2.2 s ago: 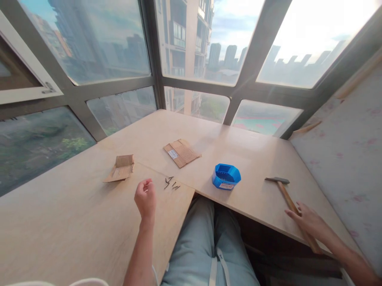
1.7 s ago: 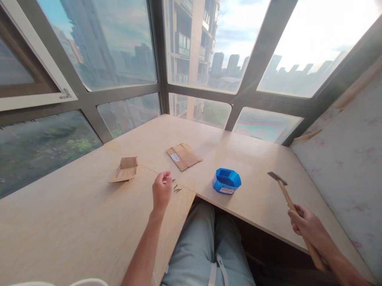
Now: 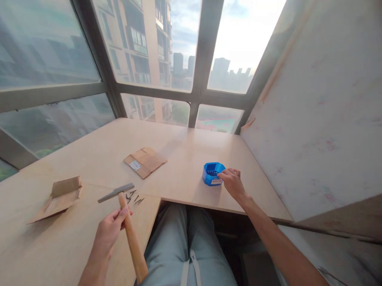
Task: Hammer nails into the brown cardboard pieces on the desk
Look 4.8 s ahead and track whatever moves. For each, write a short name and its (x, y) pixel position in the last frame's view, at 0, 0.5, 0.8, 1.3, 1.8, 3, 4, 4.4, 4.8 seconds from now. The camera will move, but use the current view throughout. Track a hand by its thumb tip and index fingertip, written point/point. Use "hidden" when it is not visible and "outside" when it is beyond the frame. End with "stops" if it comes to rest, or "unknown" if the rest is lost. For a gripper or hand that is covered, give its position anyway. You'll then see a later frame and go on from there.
wooden-handled hammer: (130, 227) (175, 213) (192, 209) (203, 201) (204, 209) hidden (239, 218) (271, 185) (250, 172)
perforated flat cardboard piece: (144, 163) (144, 163) (144, 163) (145, 162) (146, 163) (144, 162) (167, 145) (219, 167) (219, 170)
left hand: (132, 208)/(130, 211) (176, 192)/(175, 200) (188, 189)/(188, 199) (151, 172)/(148, 168) (147, 176)/(145, 177) (148, 173)/(147, 171) (143, 147)/(146, 152) (200, 165)/(197, 166) (203, 167)/(201, 168)
right hand: (222, 177)/(217, 179) (199, 197)/(197, 191) (185, 204)/(186, 204) (200, 201)/(202, 201) (201, 215)/(202, 215) unknown

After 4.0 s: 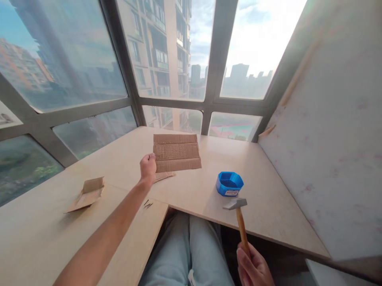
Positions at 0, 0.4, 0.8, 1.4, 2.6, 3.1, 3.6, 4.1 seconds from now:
wooden-handled hammer: (244, 241) (282, 212) (261, 193) (251, 209) (252, 204) (257, 203) (258, 212) (258, 215)
perforated flat cardboard piece: (177, 153) (230, 177) (231, 179) (220, 188) (219, 179) (221, 183) (225, 185) (220, 198)
cardboard piece with white label: (164, 176) (164, 176) (164, 176) (164, 176) (164, 176) (164, 176) (160, 168) (159, 169)
left hand: (154, 154)/(156, 158) (208, 174)/(206, 175) (211, 176)/(210, 177) (203, 183)/(206, 184) (202, 178)/(197, 172) (192, 183)/(189, 182) (156, 173)/(148, 172) (156, 173)/(144, 174)
right hand: (242, 243)/(242, 256) (269, 197)/(268, 202) (253, 181)/(249, 181) (241, 192)/(243, 200) (239, 191)/(244, 199) (244, 190)/(249, 197) (246, 195)/(252, 201) (244, 201)/(250, 206)

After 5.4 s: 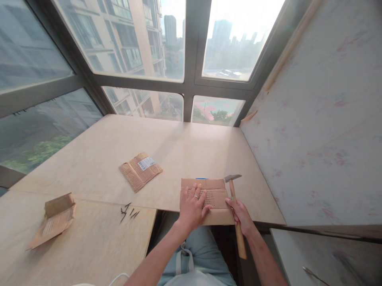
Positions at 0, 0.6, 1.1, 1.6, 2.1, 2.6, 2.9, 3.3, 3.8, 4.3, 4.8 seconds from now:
wooden-handled hammer: (236, 211) (237, 206) (261, 215) (240, 218) (236, 219) (234, 221) (235, 222) (237, 220) (234, 215) (231, 215) (231, 215)
small dark nail: hidden hidden hidden hidden hidden (129, 213) (140, 205) (188, 184) (199, 182) (201, 184) (201, 185)
left hand: (211, 206)/(207, 191) (212, 206)/(207, 191) (144, 203)/(143, 197) (134, 217)/(136, 215) (128, 219)/(129, 219) (126, 215)/(129, 216) (139, 203)/(139, 205) (190, 184)/(189, 186) (198, 186)/(205, 178) (200, 186)/(205, 178) (202, 187)/(205, 182)
right hand: (226, 199)/(228, 204) (226, 194)/(228, 198) (255, 208)/(248, 205) (236, 218)/(230, 212) (232, 216)/(226, 211) (229, 216)/(225, 211) (229, 216)/(225, 210) (230, 212)/(225, 207) (227, 205)/(222, 204) (223, 204)/(218, 203) (222, 204)/(217, 203)

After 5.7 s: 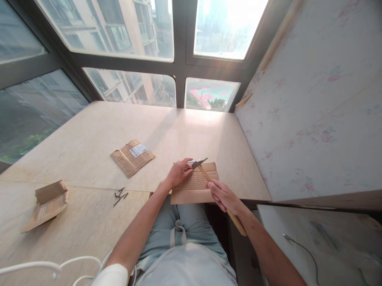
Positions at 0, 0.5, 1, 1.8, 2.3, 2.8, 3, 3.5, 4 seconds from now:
left hand: (192, 170)/(194, 160) (192, 171)/(193, 161) (192, 170)/(194, 161) (191, 172)/(193, 158) (137, 178)/(137, 173) (122, 198)/(120, 194) (122, 198)/(121, 195) stops

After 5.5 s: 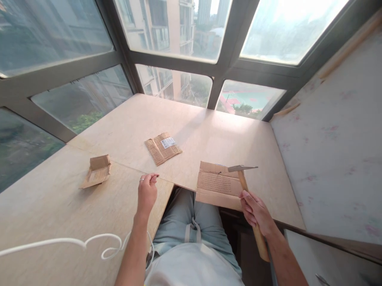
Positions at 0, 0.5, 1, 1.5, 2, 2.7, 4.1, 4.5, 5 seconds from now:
wooden-handled hammer: (249, 206) (258, 209) (259, 209) (258, 208) (258, 208) (257, 206) (248, 187) (245, 187) (245, 185)
small dark nail: (156, 176) (217, 168) (222, 170) (221, 170) (220, 172) (219, 170) (217, 170) (215, 169) (217, 164)
left hand: (154, 177)/(158, 176) (217, 169)/(221, 169) (224, 172)/(226, 172) (223, 171)/(226, 170) (223, 172)/(225, 173) (223, 171)/(224, 171) (219, 171)/(223, 165) (216, 170)/(220, 165) (218, 166)/(220, 162)
right hand: (243, 191)/(241, 198) (252, 195)/(247, 201) (253, 194)/(248, 200) (252, 193)/(247, 199) (253, 194)/(247, 199) (251, 194)/(246, 199) (243, 184)/(242, 187) (239, 184)/(240, 190) (237, 178)/(240, 185)

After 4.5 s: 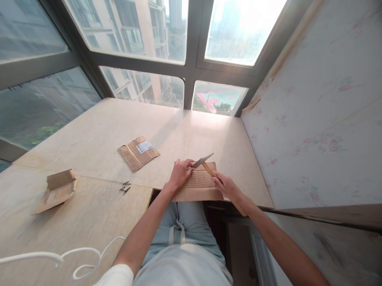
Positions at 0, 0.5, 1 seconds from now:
wooden-handled hammer: (219, 180) (219, 178) (220, 167)
perforated flat cardboard piece: (196, 182) (196, 177) (197, 169)
small dark nail: (192, 168) (193, 163) (194, 155)
left hand: (193, 168)/(196, 162) (194, 164)/(195, 160) (195, 157)/(196, 151)
right hand: (213, 178)/(216, 183) (212, 173)/(215, 179) (213, 164)/(216, 169)

